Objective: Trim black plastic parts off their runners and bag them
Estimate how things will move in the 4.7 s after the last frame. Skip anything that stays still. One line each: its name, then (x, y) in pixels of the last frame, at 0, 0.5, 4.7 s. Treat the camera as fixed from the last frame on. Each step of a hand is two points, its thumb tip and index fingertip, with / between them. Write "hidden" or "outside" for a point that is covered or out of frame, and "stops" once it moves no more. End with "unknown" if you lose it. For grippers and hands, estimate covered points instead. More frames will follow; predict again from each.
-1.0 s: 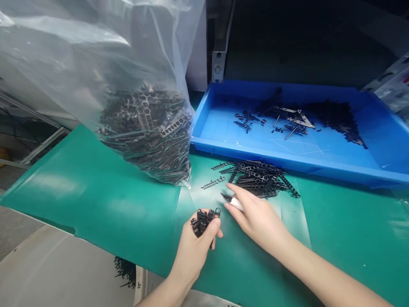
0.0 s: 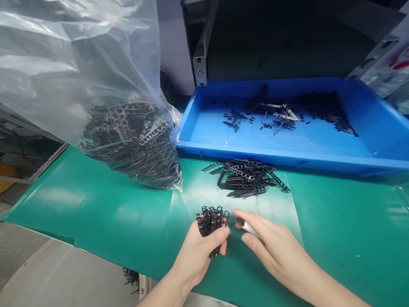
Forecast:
white-handled trimming knife: (248, 228) (239, 235) (297, 209)
pile of black plastic strips: (246, 177) (246, 177) (260, 183)
left hand: (228, 225)/(226, 232) (234, 226)/(231, 236) (244, 191)/(249, 177)
right hand: (244, 228)/(231, 213) (242, 237)/(226, 220) (305, 214)/(290, 201)

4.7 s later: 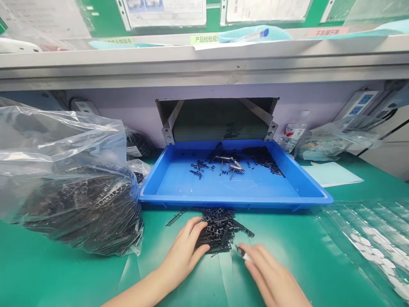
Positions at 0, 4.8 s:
clear bag of black parts: (73, 194) (89, 202)
left hand: (202, 242)/(207, 225) (55, 186)/(44, 170)

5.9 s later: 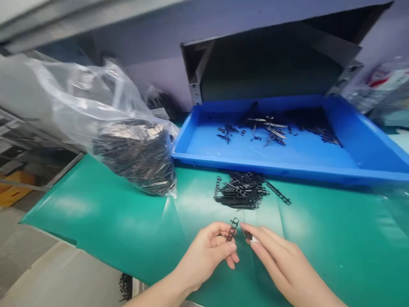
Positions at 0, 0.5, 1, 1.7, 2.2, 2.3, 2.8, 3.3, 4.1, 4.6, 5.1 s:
white-handled trimming knife: (253, 239) (249, 244) (247, 245) (247, 240) (274, 233) (275, 232) (272, 242) (269, 243) (249, 256) (248, 257) (255, 247)
bunch of black plastic strips: (233, 230) (238, 233) (237, 234) (237, 229) (239, 229) (239, 229) (229, 233) (228, 236) (223, 230) (222, 233) (220, 238)
black plastic strip with rings: hidden hidden hidden hidden hidden (248, 219) (242, 255) (240, 262) (236, 243) (235, 246) (241, 232)
left hand: (239, 242)/(234, 237) (243, 242)/(240, 240) (240, 239)/(233, 245) (239, 231)/(231, 240) (227, 208)/(230, 209) (230, 220)/(234, 224) (248, 235)/(241, 250) (248, 243)/(241, 259) (237, 233)/(233, 243) (236, 236)/(231, 246) (240, 238)/(239, 237)
right hand: (256, 243)/(239, 229) (252, 247)/(238, 230) (251, 246)/(238, 230) (251, 241)/(240, 224) (258, 227)/(251, 222) (257, 225)/(252, 228) (251, 234)/(258, 254) (249, 236)/(257, 258) (250, 261)/(233, 235) (252, 259)/(236, 236) (257, 252)/(242, 227)

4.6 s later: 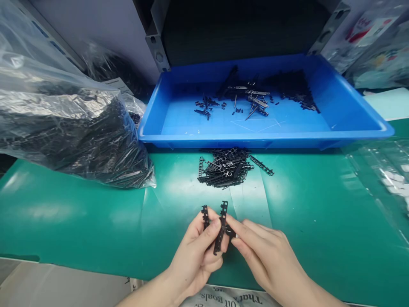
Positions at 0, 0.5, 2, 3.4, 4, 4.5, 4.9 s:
white-handled trimming knife: (234, 235) (241, 223) (235, 174) (228, 218) (224, 217) (249, 175) (266, 192)
bunch of black plastic strips: (205, 217) (204, 222) (192, 215) (201, 219) (200, 219) (200, 208) (195, 212)
black plastic strip with rings: (220, 228) (226, 212) hidden hidden hidden hidden hidden
black plastic strip with rings: hidden hidden hidden (218, 207) (217, 207) (205, 200) hidden
left hand: (220, 218)/(217, 227) (224, 218)/(224, 215) (203, 214)/(200, 223) (218, 211)/(218, 208) (218, 210)/(218, 211) (211, 204)/(211, 204) (213, 204)/(212, 234)
right hand: (238, 236)/(221, 217) (243, 228)/(227, 205) (228, 173)/(230, 171) (230, 219)/(219, 204) (227, 220)/(217, 204) (241, 175)/(235, 167) (249, 188)/(241, 186)

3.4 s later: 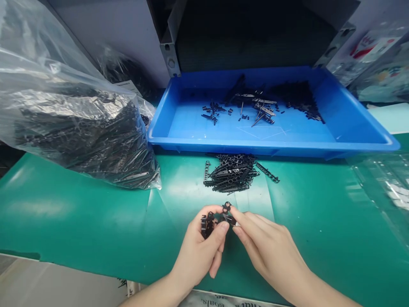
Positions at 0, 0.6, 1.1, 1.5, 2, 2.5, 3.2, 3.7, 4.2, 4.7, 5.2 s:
white-handled trimming knife: (236, 224) (232, 224) (256, 182) (275, 200) (245, 274) (244, 232) (240, 231) (236, 228) (232, 224) (253, 206) (248, 230)
bunch of black plastic strips: (208, 224) (207, 224) (207, 213) (202, 216) (210, 224) (211, 223) (212, 224) (211, 224) (209, 224) (198, 223) (203, 223)
black plastic strip with rings: (226, 212) (224, 212) (212, 205) hidden hidden hidden hidden hidden hidden hidden hidden
black plastic strip with rings: hidden hidden hidden (243, 190) (231, 221) (224, 233) (233, 218) (230, 217) (225, 216) hidden hidden
black plastic strip with rings: hidden hidden hidden hidden (232, 201) (232, 201) (232, 201) (232, 201) (232, 201) (233, 202) (221, 222)
left hand: (227, 217)/(225, 213) (226, 216)/(224, 217) (219, 210)/(218, 209) (221, 210)/(220, 239) (233, 222)/(230, 217) (225, 218)/(227, 220) (234, 222)/(229, 218) (230, 222)/(227, 220) (224, 217)/(224, 229) (218, 217)/(211, 234) (222, 218)/(221, 220)
right hand: (238, 226)/(227, 210) (236, 226)/(225, 210) (248, 182)/(242, 173) (257, 195)/(250, 193) (242, 244)/(226, 241) (245, 235)/(230, 218) (246, 234)/(232, 215) (243, 230)/(231, 212) (238, 226)/(229, 207) (245, 203)/(238, 200) (231, 233)/(236, 232)

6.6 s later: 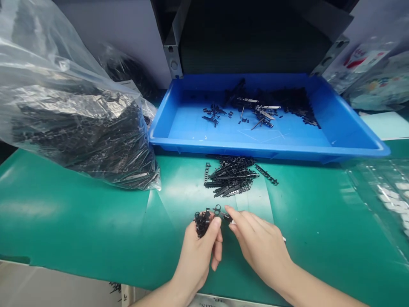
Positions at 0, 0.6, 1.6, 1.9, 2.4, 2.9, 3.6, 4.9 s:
white-handled trimming knife: (231, 220) (240, 195) (251, 252) (256, 238) (239, 231) (235, 229) (250, 196) (237, 226)
bunch of black plastic strips: (203, 223) (199, 222) (206, 221) (208, 225) (211, 227) (211, 228) (195, 216) (212, 222)
black plastic strip with rings: hidden hidden (233, 229) (225, 223) (228, 220) (227, 219) hidden hidden
black plastic strip with rings: hidden hidden (233, 194) (233, 194) (233, 194) (233, 194) (233, 200) (228, 215)
left hand: (220, 215)/(219, 237) (213, 216)/(215, 221) (224, 219)/(225, 225) (229, 223)/(230, 225) (231, 227)/(228, 231) (227, 224)/(224, 233) (212, 211)/(209, 223) (229, 220)/(222, 224)
right hand: (235, 223)/(225, 210) (236, 195)/(233, 191) (241, 228)/(235, 234) (242, 235)/(233, 223) (241, 231)/(228, 213) (238, 232)/(228, 215) (249, 195)/(242, 194) (240, 228)/(226, 213)

